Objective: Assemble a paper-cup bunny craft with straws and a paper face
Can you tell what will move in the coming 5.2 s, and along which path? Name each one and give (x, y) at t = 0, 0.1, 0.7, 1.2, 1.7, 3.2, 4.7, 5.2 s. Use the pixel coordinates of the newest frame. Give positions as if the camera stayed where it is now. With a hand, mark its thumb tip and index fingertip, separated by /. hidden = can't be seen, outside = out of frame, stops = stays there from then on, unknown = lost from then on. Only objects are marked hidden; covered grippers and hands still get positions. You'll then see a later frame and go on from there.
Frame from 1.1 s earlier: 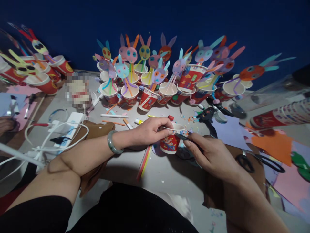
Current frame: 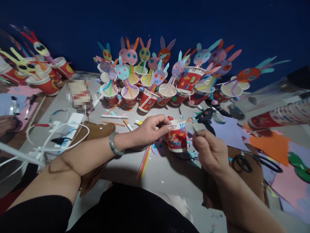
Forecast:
red paper cup: (177, 137) (175, 139) (186, 139) (187, 127) (176, 137) (170, 138) (171, 134) (170, 134)
small black scissors: (202, 128) (204, 127) (201, 136) (211, 133) (197, 142) (198, 141) (188, 148) (184, 151)
left hand: (176, 128)/(170, 129) (177, 130)/(171, 130) (179, 132)/(175, 132) (167, 127)/(174, 110) (170, 123)/(170, 121) (174, 132)/(173, 131) (175, 140)/(171, 137) (174, 142)/(173, 138)

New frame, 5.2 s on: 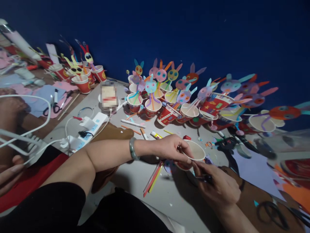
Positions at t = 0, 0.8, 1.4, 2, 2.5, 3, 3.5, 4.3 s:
red paper cup: (190, 155) (189, 157) (189, 159) (188, 159) (188, 159) (185, 162) (183, 158) (182, 160)
small black scissors: (204, 177) (202, 177) (202, 177) (201, 176) (199, 176) (209, 163) (202, 158) (200, 161)
left hand: (195, 165)/(193, 161) (196, 162)/(193, 161) (197, 162)/(193, 161) (197, 162)/(193, 162) (198, 163)/(193, 162) (196, 156)/(190, 157) (191, 149)/(188, 151) (190, 153)/(188, 155)
right hand: (194, 164)/(192, 163) (197, 167)/(192, 162) (195, 165)/(192, 163) (197, 168)/(192, 162) (197, 167)/(192, 165) (208, 168)/(204, 167) (200, 163)/(199, 159) (200, 167)/(200, 163)

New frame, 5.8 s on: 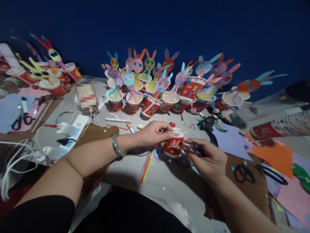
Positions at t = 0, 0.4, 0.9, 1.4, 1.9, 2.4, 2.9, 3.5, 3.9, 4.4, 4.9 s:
red paper cup: (174, 143) (176, 136) (179, 139) (178, 138) (175, 134) (174, 132) (175, 138) (178, 142) (178, 141) stops
small black scissors: (194, 148) (193, 147) (195, 151) (194, 144) (188, 141) (186, 142) (186, 143) (188, 142) (188, 141) (185, 141) (186, 143)
left hand: (176, 136)/(174, 137) (176, 143)/(177, 144) (179, 144)/(178, 145) (179, 134)/(175, 136) (178, 134)/(175, 135) (173, 135)/(175, 138) (174, 138)/(173, 140) (180, 137)/(174, 139) (181, 137)/(175, 138) (180, 137)/(174, 139) (175, 139)/(173, 141)
right hand: (183, 146)/(186, 143) (182, 143)/(182, 141) (184, 145)/(184, 146) (183, 144)/(187, 143) (182, 142)/(184, 142) (180, 144)/(186, 144) (183, 147)/(187, 148) (184, 145)/(186, 148) (184, 144)/(185, 147) (182, 143)/(186, 149) (183, 145)/(189, 153)

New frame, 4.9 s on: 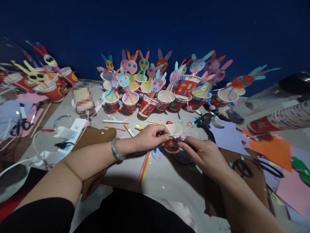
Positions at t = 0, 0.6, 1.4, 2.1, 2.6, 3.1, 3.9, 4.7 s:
red paper cup: (172, 138) (174, 135) (175, 133) (173, 132) (172, 135) (168, 144) (167, 147) (167, 148)
left hand: (171, 138)/(170, 139) (174, 135)/(170, 136) (175, 136)/(169, 137) (175, 134)/(169, 137) (171, 128)/(169, 135) (169, 134)/(167, 134) stops
right hand: (179, 143)/(186, 151) (177, 141)/(181, 148) (176, 141)/(179, 147) (177, 139)/(178, 146) (181, 139)/(187, 137) (180, 138)/(185, 138) (180, 141)/(184, 141) (181, 143)/(185, 143)

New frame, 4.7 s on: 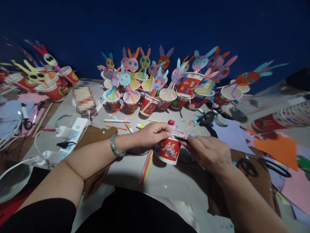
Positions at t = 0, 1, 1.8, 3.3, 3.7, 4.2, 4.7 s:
red paper cup: (170, 148) (178, 133) (179, 133) (171, 142) (172, 144) (169, 151) (168, 152)
left hand: (172, 134)/(167, 138) (178, 132)/(169, 133) (179, 134)/(169, 134) (172, 131)/(170, 133) (174, 130)/(171, 133) (174, 136)/(170, 138) (173, 136)/(171, 136)

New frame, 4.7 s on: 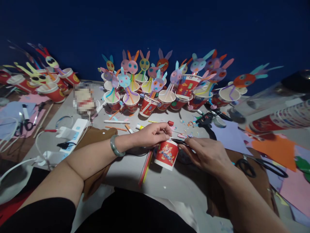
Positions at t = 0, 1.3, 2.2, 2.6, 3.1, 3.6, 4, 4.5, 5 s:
red paper cup: (167, 153) (172, 134) (173, 140) (172, 141) (172, 141) (171, 141) (171, 141) (171, 146) (171, 147)
small black scissors: (181, 142) (194, 125) (189, 137) (188, 138) (187, 139) (187, 138) (186, 139) (186, 146) (189, 131)
right hand: (181, 145)/(189, 148) (181, 134)/(190, 118) (179, 138)/(183, 137) (178, 139)/(183, 138) (177, 140)/(183, 139) (177, 140)/(183, 139) (177, 140)/(182, 140) (179, 137)/(181, 139) (182, 134)/(181, 140)

